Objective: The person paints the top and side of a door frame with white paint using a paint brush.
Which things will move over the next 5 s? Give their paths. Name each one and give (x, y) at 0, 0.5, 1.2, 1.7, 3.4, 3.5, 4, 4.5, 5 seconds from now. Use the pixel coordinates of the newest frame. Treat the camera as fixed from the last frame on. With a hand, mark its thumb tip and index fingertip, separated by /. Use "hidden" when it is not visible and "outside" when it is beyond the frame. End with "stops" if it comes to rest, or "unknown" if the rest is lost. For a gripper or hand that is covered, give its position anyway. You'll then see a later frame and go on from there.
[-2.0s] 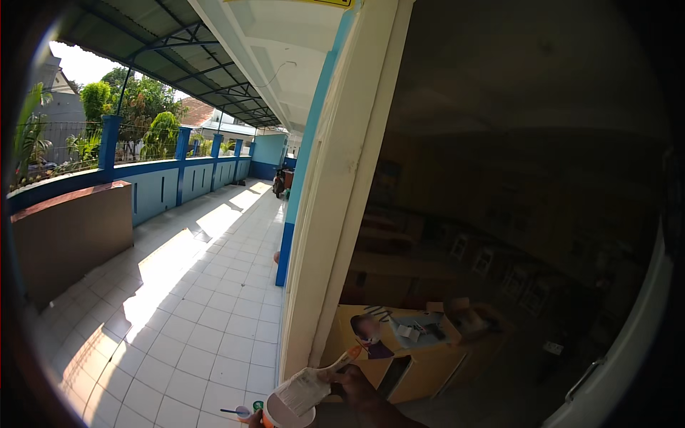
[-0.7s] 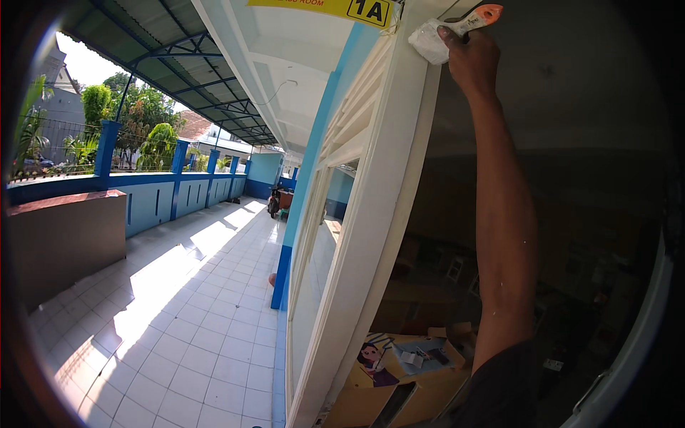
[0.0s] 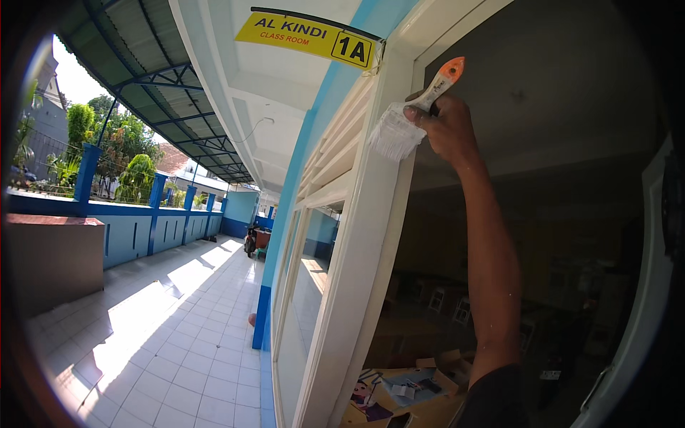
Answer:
paint brush with orange-tipped handle: (416, 109) (404, 66) (382, 264) (432, 139) (424, 89) (421, 88) (457, 226) outside (484, 396)
piece of white string: (375, 65) (375, 65) (375, 65) (375, 65) (375, 65) (374, 65) (366, 193) outside hidden
right hand: (407, 111)/(412, 108) (400, 68)/(401, 56) (378, 266)/(371, 246) (422, 140)/(422, 130) (405, 64)/(397, 61) (398, 69)/(390, 67) (398, 206)/(410, 228) outside (470, 404)/(471, 394)

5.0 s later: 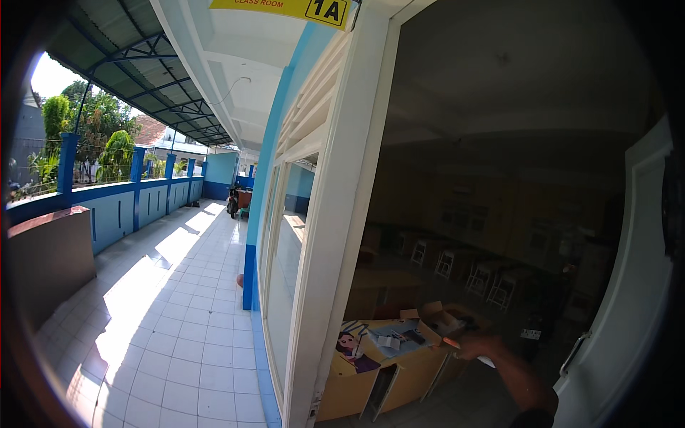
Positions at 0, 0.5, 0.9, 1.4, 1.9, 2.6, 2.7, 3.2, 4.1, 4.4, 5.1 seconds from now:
paint brush with orange-tipped handle: (467, 350) (479, 256) (472, 249) (456, 35) (391, 4) outside outside (377, 2) outside outside outside
left hand: outside outside outside outside/(239, 426) unknown
right hand: (454, 356)/(455, 347) (470, 260)/(469, 258) (459, 256)/(459, 250) (440, 47)/(448, 36) (383, 9)/outside (376, 4)/outside (371, 5)/outside (372, 10)/(385, 2) outside outside outside

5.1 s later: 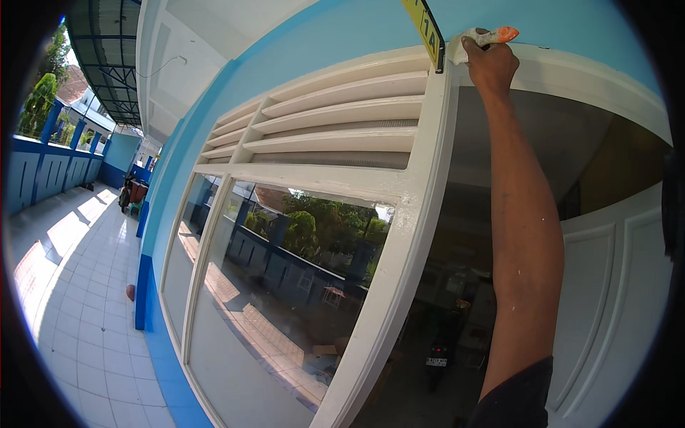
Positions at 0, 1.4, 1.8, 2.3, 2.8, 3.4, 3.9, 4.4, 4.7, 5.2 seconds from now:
paint brush with orange-tipped handle: (478, 41) (505, 61) (491, 124) (480, 85) (470, 172) (476, 162) (437, 314) (490, 173) (403, 365) (414, 329)
right hand: (465, 40)/(475, 38) (489, 60)/(495, 64) (480, 114)/(482, 107) (468, 83)/(475, 85) (457, 174)/(462, 156) (471, 168)/(466, 156) (419, 312)/(433, 299) (475, 180)/(473, 168) (393, 357)/(400, 353) (396, 350)/(401, 336)

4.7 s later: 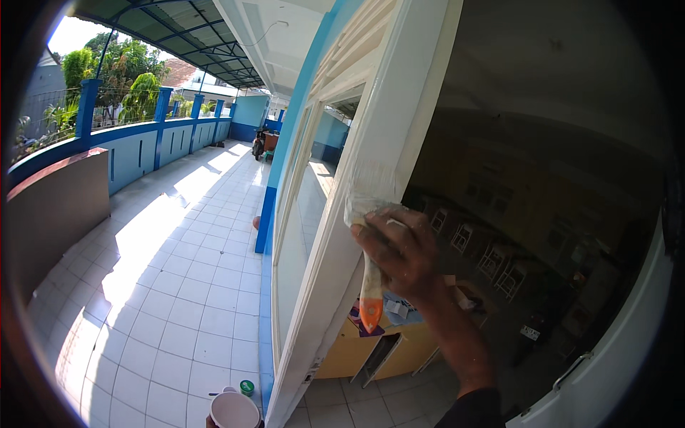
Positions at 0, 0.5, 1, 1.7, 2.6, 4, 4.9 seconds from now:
paint brush with orange-tipped handle: (371, 251) (404, 216) (339, 366) (302, 419) (304, 408) (332, 381) (356, 285)
orange and white paint tub: (234, 412) outside outside (292, 424) (281, 421) (270, 417) (261, 418)
left hand: (218, 416)/(232, 402) outside/(244, 415) outside/(261, 415) (262, 420)/(285, 410) (253, 410)/(281, 405) (243, 413)/(266, 400) (233, 417)/(256, 404)
right hand: (369, 241)/(359, 228) (377, 235)/(381, 216) (335, 366)/(326, 362) outside/(295, 416) (299, 413)/(296, 403) (332, 373)/(322, 368) (340, 293)/(339, 279)

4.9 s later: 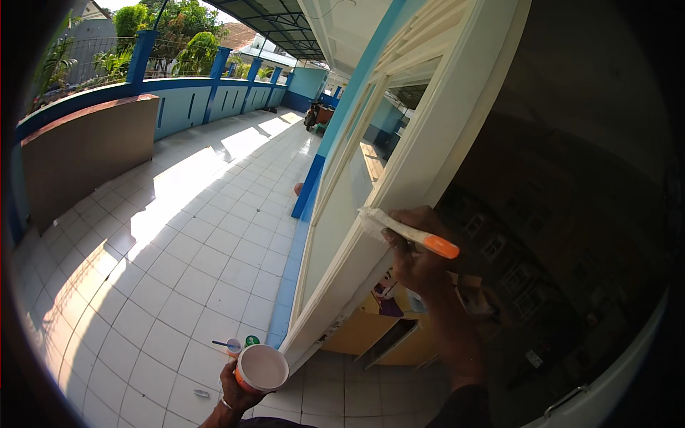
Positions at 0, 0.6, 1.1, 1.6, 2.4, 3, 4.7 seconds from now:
paint brush with orange-tipped handle: (405, 230) (379, 204) (330, 218) (357, 179) (487, 43) (355, 270) (369, 347)
orange and white paint tub: (261, 369) (263, 364) (251, 358) (256, 353) hidden hidden (292, 405)
left hand: (234, 362)/(261, 354) (236, 355)/(263, 349) (225, 342)/(253, 342) (232, 343)/(257, 345) unknown
right hand: (387, 237)/(391, 221) (375, 220)/(375, 198) (340, 227)/(333, 206) (374, 186)/(362, 159) (468, 55)/(474, 45) (359, 277)/(350, 250) (372, 342)/(370, 335)

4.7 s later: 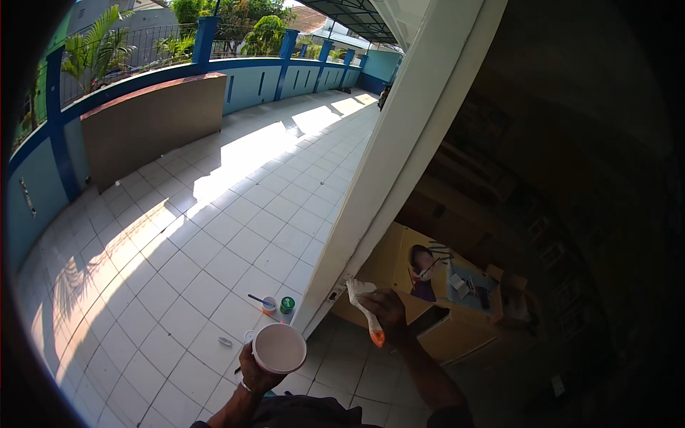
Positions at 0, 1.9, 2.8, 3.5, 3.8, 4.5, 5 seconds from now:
paint brush with orange-tipped handle: (364, 308) (332, 353) (531, 119) (467, 129) outside hidden hidden
orange and white paint tub: (278, 349) (314, 357) (322, 322) (297, 295) hidden hidden hidden
left hand: (252, 337)/(281, 330) (328, 369)/(324, 344) (299, 320)/(323, 311) (267, 297)/(292, 297) (259, 294)/(282, 293) (242, 287)/(266, 281) (243, 287)/(264, 283)
right hand: (369, 305)/(365, 295) (327, 364)/(330, 349) (515, 112)/(523, 98) (454, 141)/(454, 115) outside unknown

